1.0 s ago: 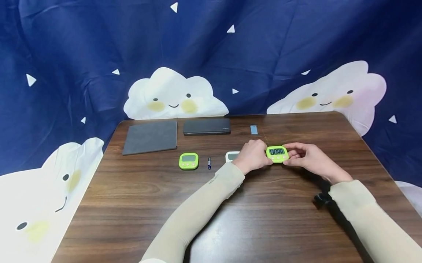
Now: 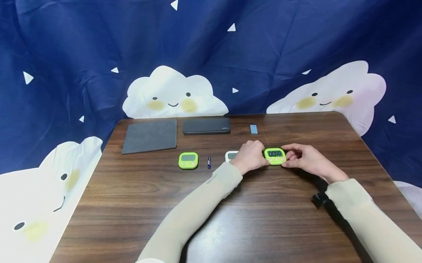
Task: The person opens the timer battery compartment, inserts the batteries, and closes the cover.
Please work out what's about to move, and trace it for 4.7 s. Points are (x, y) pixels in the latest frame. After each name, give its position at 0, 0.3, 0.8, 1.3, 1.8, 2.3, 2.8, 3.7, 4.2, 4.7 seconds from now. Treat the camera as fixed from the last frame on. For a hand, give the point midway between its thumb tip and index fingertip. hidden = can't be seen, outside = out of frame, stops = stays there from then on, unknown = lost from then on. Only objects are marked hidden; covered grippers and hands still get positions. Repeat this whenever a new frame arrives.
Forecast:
white digital timer with blue buttons: (231, 156) (231, 156) (234, 159) (234, 159) (235, 159) (230, 145) (227, 121) stops
left hand: (270, 159) (250, 141) (229, 152) (231, 158) (232, 160) (228, 146) (223, 123) (223, 121) stops
right hand: (286, 156) (279, 147) (246, 155) (245, 158) (245, 159) (241, 145) (240, 121) stops

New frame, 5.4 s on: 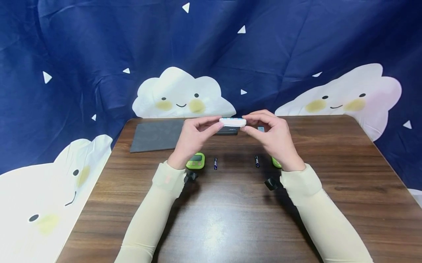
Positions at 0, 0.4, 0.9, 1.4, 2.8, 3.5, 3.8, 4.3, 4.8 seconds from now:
white digital timer with blue buttons: (233, 122) (234, 121) (236, 121) (236, 125) (235, 124) (235, 132) (236, 126) (229, 120) (229, 121)
left hand: (227, 122) (228, 121) (230, 121) (233, 126) (232, 126) (230, 131) (229, 127) stops
right hand: (248, 122) (248, 123) (249, 118) (250, 121) (247, 125) (249, 132) (248, 126) (241, 124) (241, 126)

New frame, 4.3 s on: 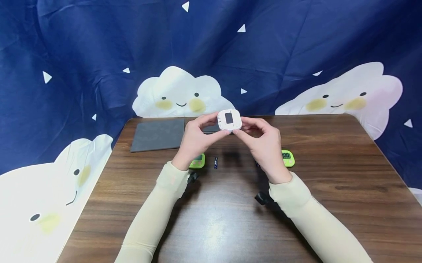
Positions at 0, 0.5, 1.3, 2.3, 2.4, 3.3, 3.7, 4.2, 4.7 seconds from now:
white digital timer with blue buttons: (229, 120) (229, 121) (230, 125) (237, 131) stops
white battery cover: (237, 117) (236, 118) (238, 123) (245, 132) stops
left hand: (231, 123) (230, 123) (230, 127) (237, 133) stops
right hand: (241, 124) (241, 125) (244, 128) (247, 125) stops

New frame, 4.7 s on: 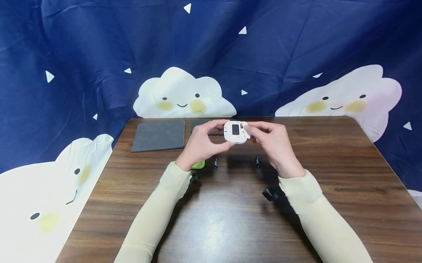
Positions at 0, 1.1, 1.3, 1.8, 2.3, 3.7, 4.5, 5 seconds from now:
white battery cover: (247, 131) (261, 183) stops
small dark AAA battery: (258, 162) (258, 162) (258, 162) (258, 162) (258, 162) (254, 156) (244, 127) (242, 131)
right hand: (250, 126) (264, 181) (265, 182) (269, 172) (267, 155) (258, 154) (248, 128) (247, 130)

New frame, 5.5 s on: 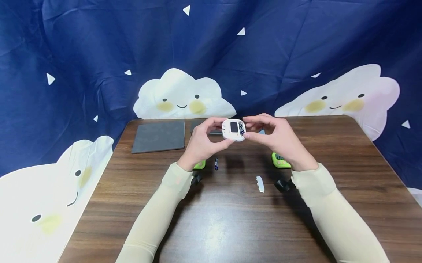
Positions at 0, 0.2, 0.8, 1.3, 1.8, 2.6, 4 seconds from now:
right hand: (248, 127) (248, 128) (246, 130) (247, 129) (248, 129) (247, 129) (264, 183)

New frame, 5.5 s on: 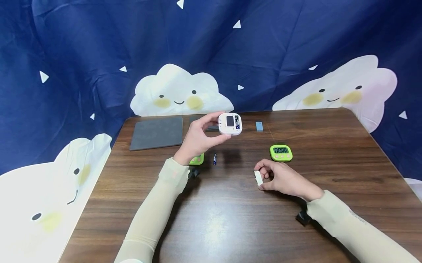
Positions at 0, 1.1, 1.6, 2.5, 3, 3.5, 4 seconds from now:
white battery cover: (258, 178) (246, 126) (240, 122) (236, 120) stops
right hand: (263, 180) (250, 127) (244, 121) stops

